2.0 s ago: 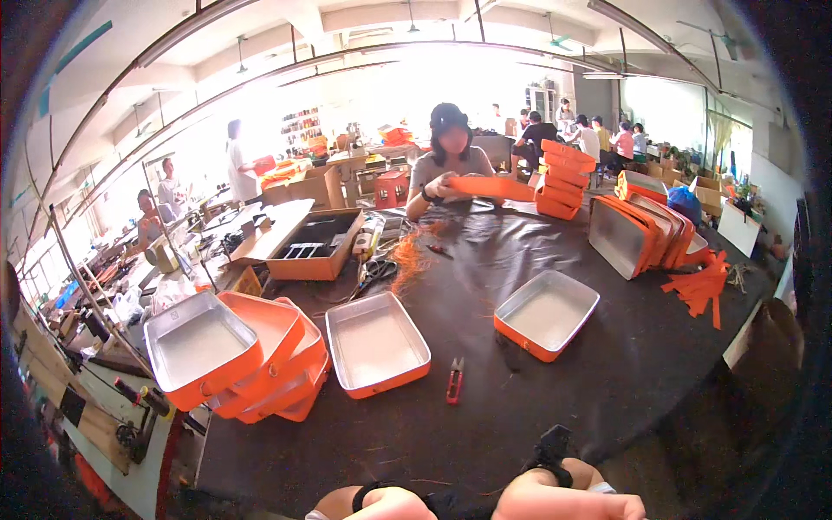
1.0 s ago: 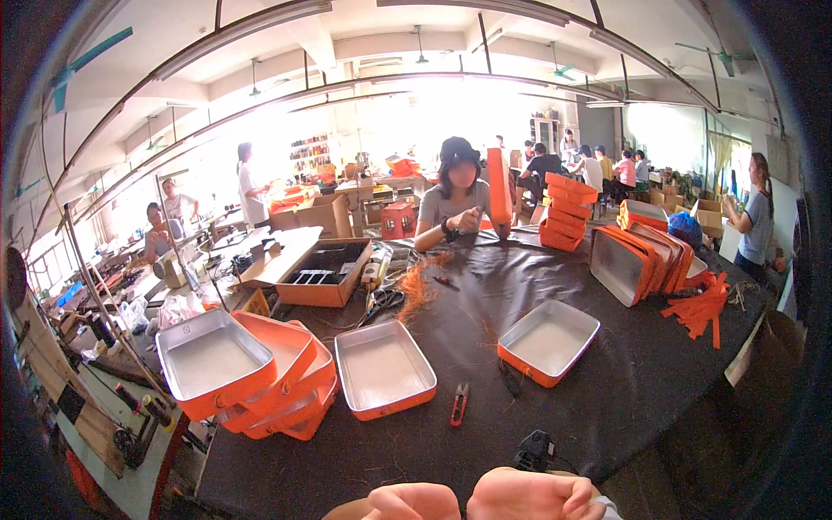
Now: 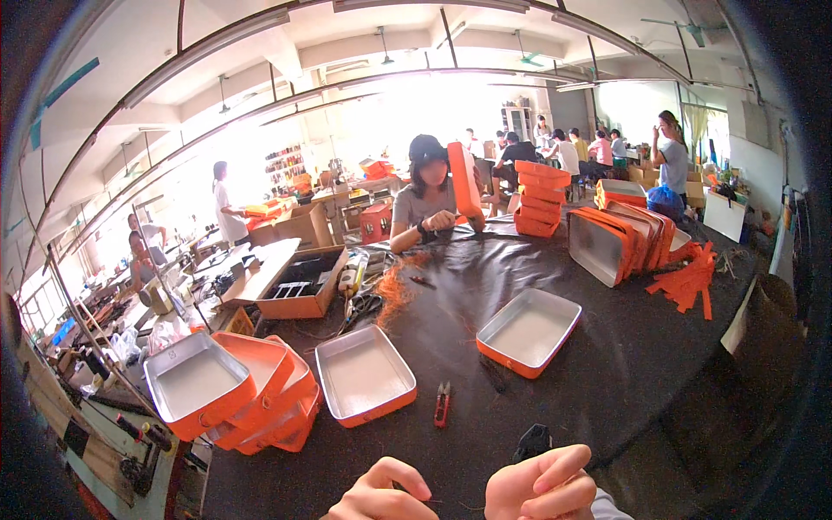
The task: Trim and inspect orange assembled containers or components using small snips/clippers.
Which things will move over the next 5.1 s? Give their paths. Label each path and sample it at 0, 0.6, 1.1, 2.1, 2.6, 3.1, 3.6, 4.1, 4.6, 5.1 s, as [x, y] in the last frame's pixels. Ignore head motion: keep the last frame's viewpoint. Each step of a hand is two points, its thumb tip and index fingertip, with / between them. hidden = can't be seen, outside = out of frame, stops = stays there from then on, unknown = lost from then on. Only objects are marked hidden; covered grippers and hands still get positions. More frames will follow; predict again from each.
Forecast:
right hand: outside [527, 516]/outside outside unknown

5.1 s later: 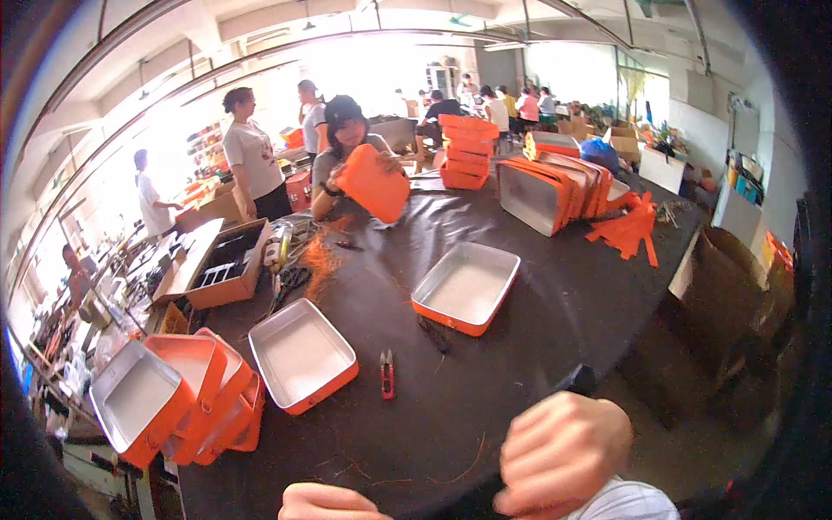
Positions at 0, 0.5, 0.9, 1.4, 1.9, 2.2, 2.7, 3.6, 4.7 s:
left hand: outside outside outside/[454, 519] outside outside outside outside outside/[386, 491] [401, 491]/[379, 441]
right hand: outside/[515, 503] outside outside outside outside outside outside [509, 506]/[500, 500] [445, 481]/[450, 473]

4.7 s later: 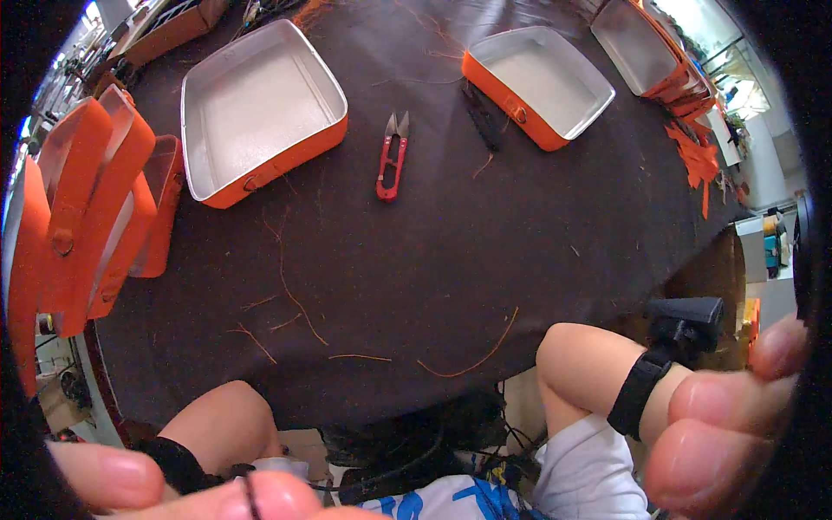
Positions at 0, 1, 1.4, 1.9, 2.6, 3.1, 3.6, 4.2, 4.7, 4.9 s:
left hand: outside/[443, 448] outside unknown
right hand: outside [586, 518]/outside unknown

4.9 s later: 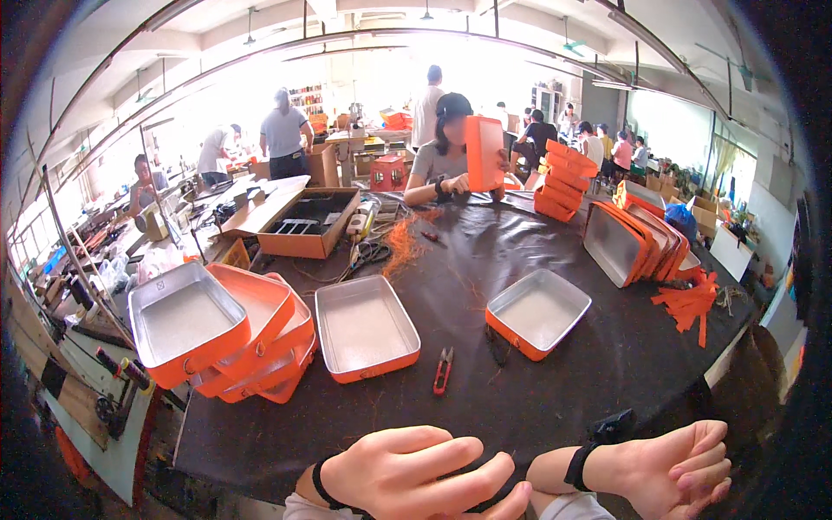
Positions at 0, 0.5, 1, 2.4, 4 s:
red thread snips: [443, 372] [443, 372] [443, 372] hidden [427, 391]
left hand: [500, 477]/[528, 484] [505, 476]/[525, 483] [507, 461]/[533, 484] [497, 417]/[507, 414] [411, 397]/[418, 381]
right hand: [709, 508]/[719, 490] [703, 511]/[722, 488] [706, 511]/[714, 494] [712, 498]/[703, 491] [440, 392]/[431, 379]

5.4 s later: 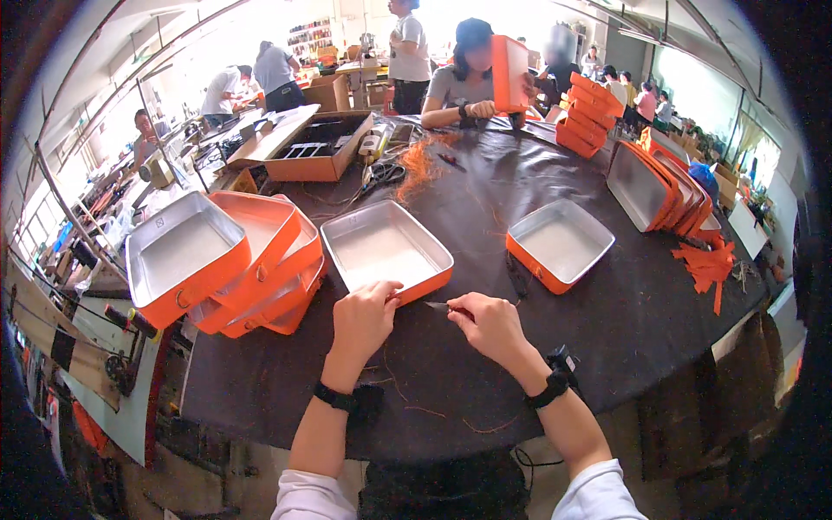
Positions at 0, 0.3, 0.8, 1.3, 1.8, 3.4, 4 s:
orange tray with silver lining: [386, 253] [388, 256] [388, 256] [407, 271] [432, 311] [435, 311] [418, 265]
red thread snips: [452, 309] [449, 307] [445, 310] [471, 293] hidden hidden [489, 272]
left hand: [397, 300]/[398, 287] [404, 307]/[405, 294] [400, 309]/[398, 298] [431, 327]/[431, 300] [399, 303]/[397, 284] [375, 310]/[388, 287] [402, 298]/[405, 277]
right hand: [450, 316]/[453, 303] [448, 317]/[451, 300] [444, 320]/[445, 301] [469, 299]/[472, 286] [497, 284]/[503, 285] [489, 273]/[489, 274] [484, 278]/[490, 264]

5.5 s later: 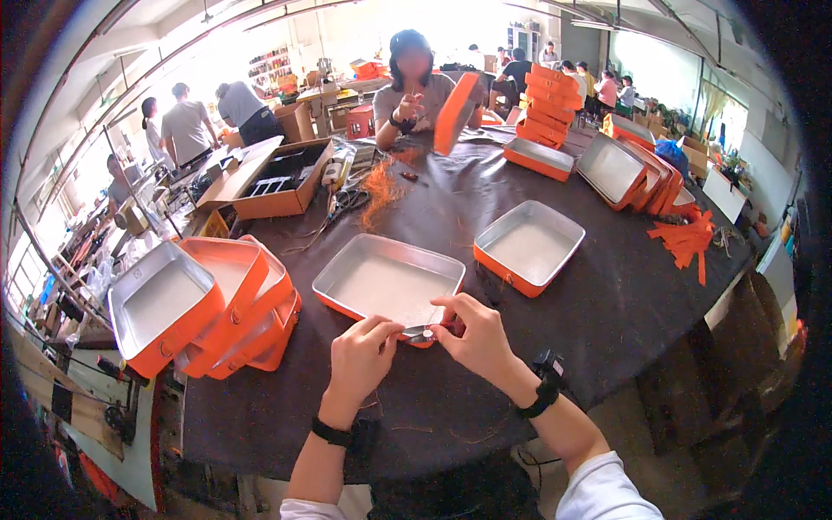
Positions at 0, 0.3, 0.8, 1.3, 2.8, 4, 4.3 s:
red thread snips: [426, 331] [427, 332] [428, 334] [426, 335] [430, 355] [411, 367] [407, 349]
left hand: [396, 332]/[398, 327] [398, 334]/[399, 329] [419, 351]/[418, 338] [420, 354]/[420, 339] [425, 367]/[423, 355] [419, 350]/[421, 333] [410, 344]/[411, 331]
right hand: [433, 326]/[433, 301] [433, 326]/[434, 302] [435, 326]/[433, 303] [429, 340]/[416, 319] [435, 358]/[436, 350] [431, 342]/[433, 332] [426, 340]/[425, 324]

